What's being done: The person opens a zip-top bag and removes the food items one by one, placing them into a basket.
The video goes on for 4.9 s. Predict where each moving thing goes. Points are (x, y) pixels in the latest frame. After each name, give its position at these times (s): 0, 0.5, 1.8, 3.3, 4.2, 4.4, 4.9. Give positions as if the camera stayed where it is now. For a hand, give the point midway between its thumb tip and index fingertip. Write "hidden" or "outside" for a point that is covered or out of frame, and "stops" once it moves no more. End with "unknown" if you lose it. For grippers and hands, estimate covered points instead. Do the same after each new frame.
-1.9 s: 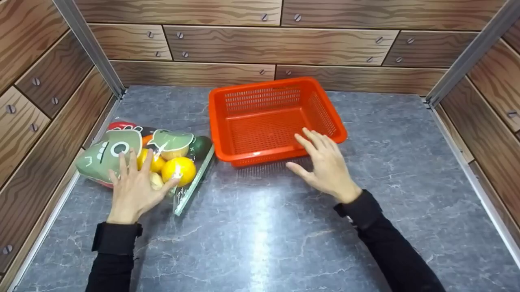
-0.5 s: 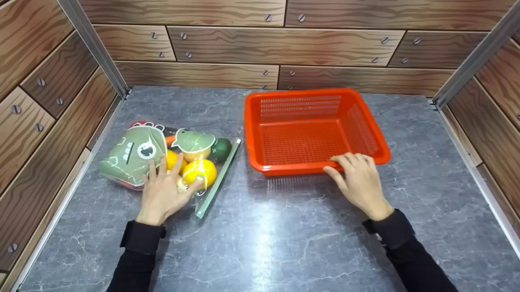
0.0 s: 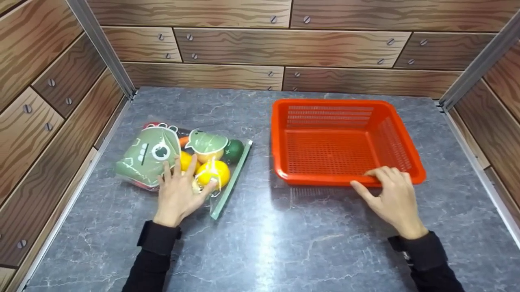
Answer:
red plastic basket: (343, 144) (364, 151) (378, 158) stops
clear zip-top bag with green dinosaur print: (184, 165) (198, 164) (217, 166) (219, 165) (224, 168) (223, 171) (237, 177)
orange: (214, 174) (228, 176) (246, 180) (237, 178) (229, 172) (221, 173) (225, 176)
white garlic bulb: (162, 181) (162, 181) (162, 181) (204, 184) hidden hidden (196, 193)
yellow-pink peach: (210, 153) (224, 153) (240, 157) (235, 157) hidden hidden hidden
dark green avocado: (233, 151) (247, 152) (264, 156) (260, 161) (267, 171) (263, 179) (272, 174)
left hand: (215, 171) (230, 172) (262, 196) (249, 194) (231, 177) (221, 174) (208, 169)
right hand: (363, 183) (383, 191) (390, 194) (271, 185) (275, 178) (283, 181) (305, 174)

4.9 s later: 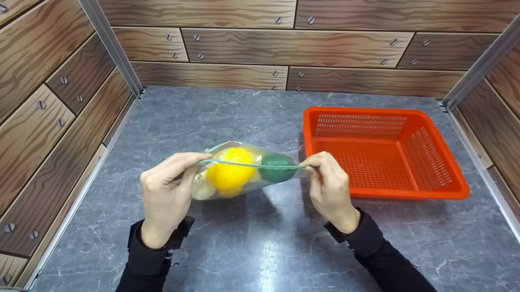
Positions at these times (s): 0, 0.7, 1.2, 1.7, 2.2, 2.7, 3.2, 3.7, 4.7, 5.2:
clear zip-top bag with green dinosaur print: (242, 170) (245, 168) (246, 166) (242, 167) (236, 169) (243, 170) (247, 169) (254, 169) (253, 174) (245, 177)
orange: (231, 170) (227, 165) (239, 176) (245, 182) (246, 179) (247, 176) (246, 170) (252, 168) (250, 180) (232, 181)
white garlic bulb: (202, 187) (201, 176) (203, 175) (205, 174) (208, 172) (207, 174) (214, 176) (221, 179) (221, 179) (211, 166)
yellow-pink peach: hidden (255, 165) (240, 156) hidden hidden hidden hidden (244, 154) stops
dark green avocado: (276, 168) (268, 173) (270, 164) (272, 163) (273, 163) (273, 164) (271, 159) (278, 157) (280, 171) hidden
left hand: (215, 162) (202, 138) (227, 138) (285, 145) (301, 148) (290, 146) (265, 144) (233, 146) (218, 145) (209, 148)
right hand: (309, 169) (318, 153) (316, 143) (313, 143) (307, 150) (316, 144) (322, 136) (335, 136) (315, 163) (254, 199)

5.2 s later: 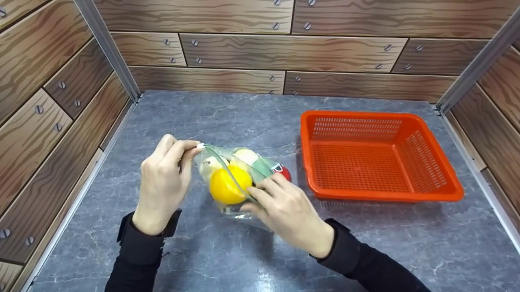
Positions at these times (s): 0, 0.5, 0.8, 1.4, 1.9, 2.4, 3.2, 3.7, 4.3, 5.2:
clear zip-top bag with green dinosaur print: (244, 180) (250, 180) (254, 181) (261, 184) (267, 188) (266, 190) (265, 188) (264, 190) (272, 191) (272, 192)
orange: (231, 184) (250, 184) (254, 185) (259, 190) (263, 199) (266, 205) (253, 201) (271, 201) (333, 148) (324, 142)
white garlic bulb: (210, 170) (221, 182) (226, 191) (233, 198) (236, 199) (242, 195) stops
yellow-pink peach: (245, 161) (248, 163) (251, 161) (253, 166) (254, 170) stops
left hand: (208, 151) (216, 164) (242, 167) (262, 174) (259, 156) (265, 162) (259, 159) stops
right hand: (253, 202) (278, 179) (284, 181) (291, 187) (296, 221) (284, 210) (258, 204) (276, 205) (334, 156) (328, 147)

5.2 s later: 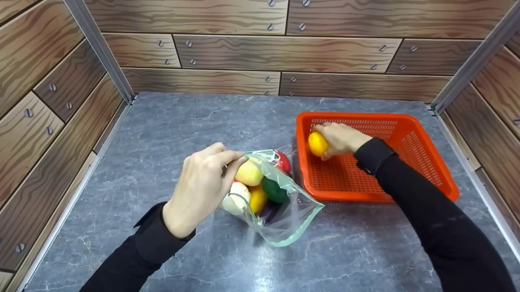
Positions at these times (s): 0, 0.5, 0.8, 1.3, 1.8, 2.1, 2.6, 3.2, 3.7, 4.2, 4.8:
white garlic bulb: (236, 198) (236, 198) (236, 198) (236, 198) (236, 198) (236, 198) hidden hidden (261, 206) (314, 200) (342, 147)
right hand: (324, 148) (322, 150) (323, 142) (305, 143) (267, 210) (263, 200) (253, 202) (242, 206) (264, 198) (311, 202) (340, 153)

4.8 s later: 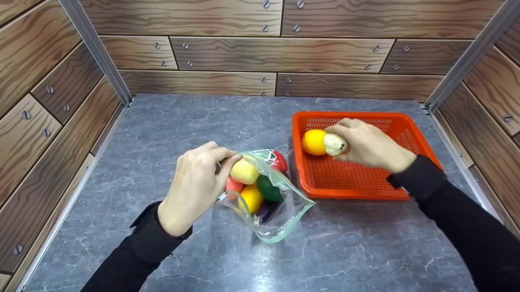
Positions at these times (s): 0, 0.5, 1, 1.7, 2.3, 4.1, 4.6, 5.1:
clear zip-top bag with green dinosaur print: (262, 194) (261, 195) (261, 194) (262, 195) (261, 195) (255, 182) stops
yellow-pink peach: (245, 170) (245, 170) (245, 170) (245, 170) (245, 170) hidden (241, 173) (281, 184)
right hand: (335, 151) (344, 147) (343, 149) (336, 140) (275, 179) unknown

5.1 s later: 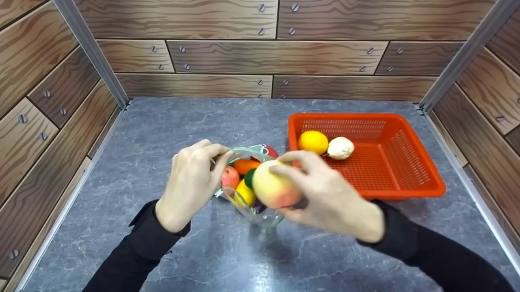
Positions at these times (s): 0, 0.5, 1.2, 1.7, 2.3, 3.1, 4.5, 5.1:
yellow-pink peach: (277, 184) (343, 156) (367, 135) (366, 143) (371, 144) stops
dark green avocado: (253, 179) (253, 179) (253, 179) (253, 179) (253, 179) (253, 179) hidden (262, 192)
right hand: (281, 193) (346, 162) (368, 141) (365, 145) (370, 145) (296, 147) (260, 193) (265, 200)

